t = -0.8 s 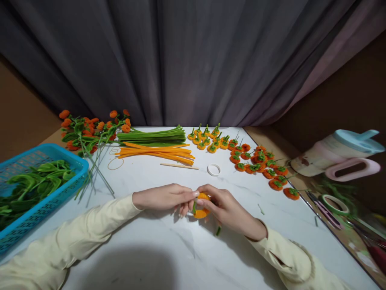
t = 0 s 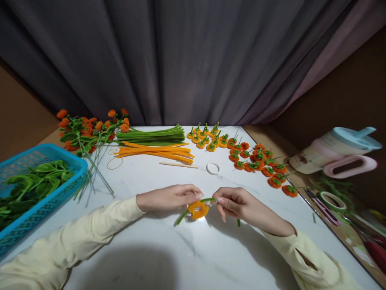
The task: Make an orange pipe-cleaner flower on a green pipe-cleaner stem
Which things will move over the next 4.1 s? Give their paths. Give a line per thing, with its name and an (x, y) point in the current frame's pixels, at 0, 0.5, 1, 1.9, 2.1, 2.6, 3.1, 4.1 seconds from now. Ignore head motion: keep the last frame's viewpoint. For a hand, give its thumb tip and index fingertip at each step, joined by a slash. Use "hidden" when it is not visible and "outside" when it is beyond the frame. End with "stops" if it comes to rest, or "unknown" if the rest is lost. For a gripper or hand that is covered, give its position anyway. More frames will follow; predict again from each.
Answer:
orange pipe-cleaner flower with long green stem: (198, 209) (200, 203) (207, 216) (193, 198) (197, 206) (205, 195) (196, 191) (193, 194)
left hand: (203, 194)/(204, 201) (195, 206)/(201, 203) (208, 219)/(208, 211) (193, 201)/(201, 194) (195, 201)/(205, 191) (190, 193)/(189, 183) (195, 187)/(193, 193) (200, 198)/(199, 191)
right hand: (213, 196)/(218, 211) (223, 190)/(231, 206) (227, 196)/(230, 212) (221, 210)/(221, 216) (201, 219)/(204, 205) (209, 197)/(204, 191) (198, 197)/(200, 189) (203, 200)/(197, 202)

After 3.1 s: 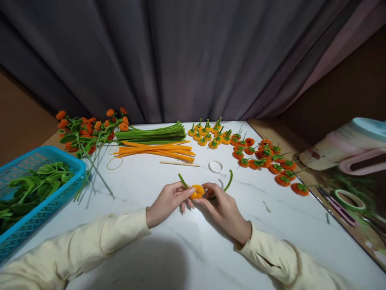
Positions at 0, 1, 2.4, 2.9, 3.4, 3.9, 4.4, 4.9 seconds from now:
orange pipe-cleaner flower with long green stem: (197, 192) (193, 195) (192, 190) (195, 197) (193, 197) (189, 192) (190, 190) (188, 192)
left hand: (195, 188)/(194, 194) (201, 200)/(201, 192) (196, 195)/(201, 187) (188, 197)/(199, 191) (196, 189)/(201, 191) (193, 182)/(197, 185) (193, 190)/(196, 188) (187, 194)/(192, 192)
right hand: (199, 198)/(202, 190) (204, 202)/(198, 203) (205, 200)/(201, 190) (206, 206)/(200, 196) (206, 205)/(196, 194) (192, 208)/(198, 211) (197, 204)/(197, 210) (202, 205)/(202, 214)

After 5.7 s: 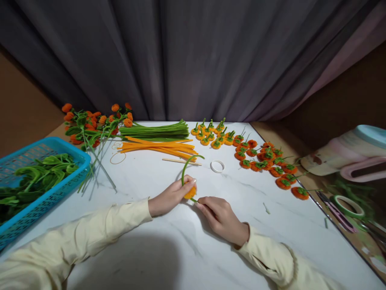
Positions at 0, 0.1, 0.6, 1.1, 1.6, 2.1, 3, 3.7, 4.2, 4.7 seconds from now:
orange pipe-cleaner flower with long green stem: (190, 192) (188, 193) (187, 194) (187, 191) (192, 187) (195, 188) (199, 195) (197, 194) (194, 196) (190, 204)
left hand: (195, 180)/(197, 192) (194, 178)/(193, 193) (195, 178)/(192, 193) (194, 175)/(193, 188) (183, 171)/(185, 158) (187, 189)/(186, 191) (190, 195)/(189, 201) (189, 194)/(185, 199) (198, 203)/(198, 195) (198, 210)/(194, 208)
right hand: (200, 204)/(198, 211) (200, 204)/(197, 210) (199, 204)/(196, 208) (199, 203)/(196, 203) (210, 195)/(204, 200) (205, 197)/(201, 188) (205, 201)/(198, 192) (207, 196)/(202, 193) (209, 206)/(198, 204) (205, 207)/(198, 205)

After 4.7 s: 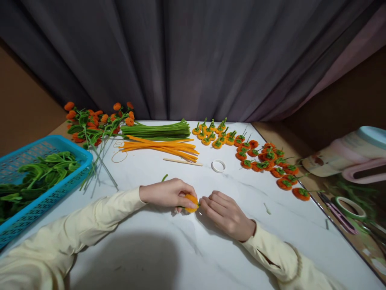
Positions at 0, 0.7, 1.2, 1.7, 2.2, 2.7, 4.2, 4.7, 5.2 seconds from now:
orange pipe-cleaner flower with long green stem: (191, 203) (197, 194) (192, 203) (201, 183) (192, 188) (192, 196) (193, 191) stops
left hand: (199, 209)/(195, 208) (187, 196)/(195, 192) (201, 206)/(196, 208) (196, 181)/(193, 184) (191, 179)/(199, 175) (195, 186)/(204, 183) (194, 197)/(202, 186) (191, 194)/(202, 180) (191, 194)/(203, 179)
right hand: (206, 207)/(199, 204) (216, 198)/(205, 196) (208, 205)/(199, 203) (214, 196)/(206, 190) (206, 201)/(201, 194) (205, 205)/(198, 201) (206, 199)/(203, 199) (202, 205)/(198, 207) (204, 203)/(199, 204)

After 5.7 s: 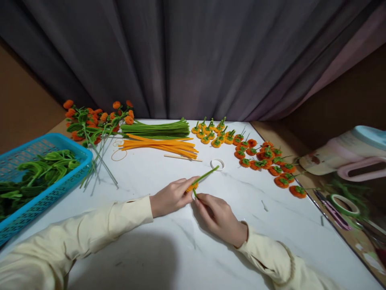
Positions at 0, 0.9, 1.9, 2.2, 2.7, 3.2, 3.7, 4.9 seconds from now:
left hand: (192, 191)/(201, 178) (190, 189)/(200, 176) (188, 190)/(199, 178) (189, 190)/(199, 181) (189, 191)/(199, 180) (196, 185)/(204, 183) (197, 181)/(200, 183) (197, 182)/(203, 171)
right hand: (200, 204)/(196, 204) (205, 194)/(205, 196) (199, 197)/(195, 199) (200, 196)/(194, 192) (201, 197)/(195, 192) (207, 191)/(197, 192) (201, 188)/(197, 194) (202, 182)/(197, 183)

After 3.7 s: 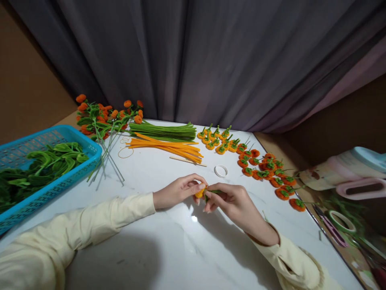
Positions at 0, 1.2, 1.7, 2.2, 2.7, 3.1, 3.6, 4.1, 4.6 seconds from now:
orange pipe-cleaner flower with long green stem: (201, 192) (201, 188) (202, 190) (200, 192) (206, 184) (202, 186) (199, 185) (201, 191) (203, 192)
left hand: (205, 186)/(206, 188) (204, 187)/(209, 176) (201, 187)/(206, 179) (198, 189)/(206, 184) (206, 179)/(214, 181) (207, 181)/(211, 182) (205, 177)/(204, 188) (208, 184)/(213, 187) (210, 190)/(214, 196)
right hand: (208, 192)/(203, 198) (210, 187)/(205, 187) (211, 195)/(204, 191) (210, 198)/(203, 196) (215, 189)/(209, 192) (211, 190)/(205, 193) (215, 196)/(207, 191) (213, 192)/(209, 197) (215, 195)/(205, 199)

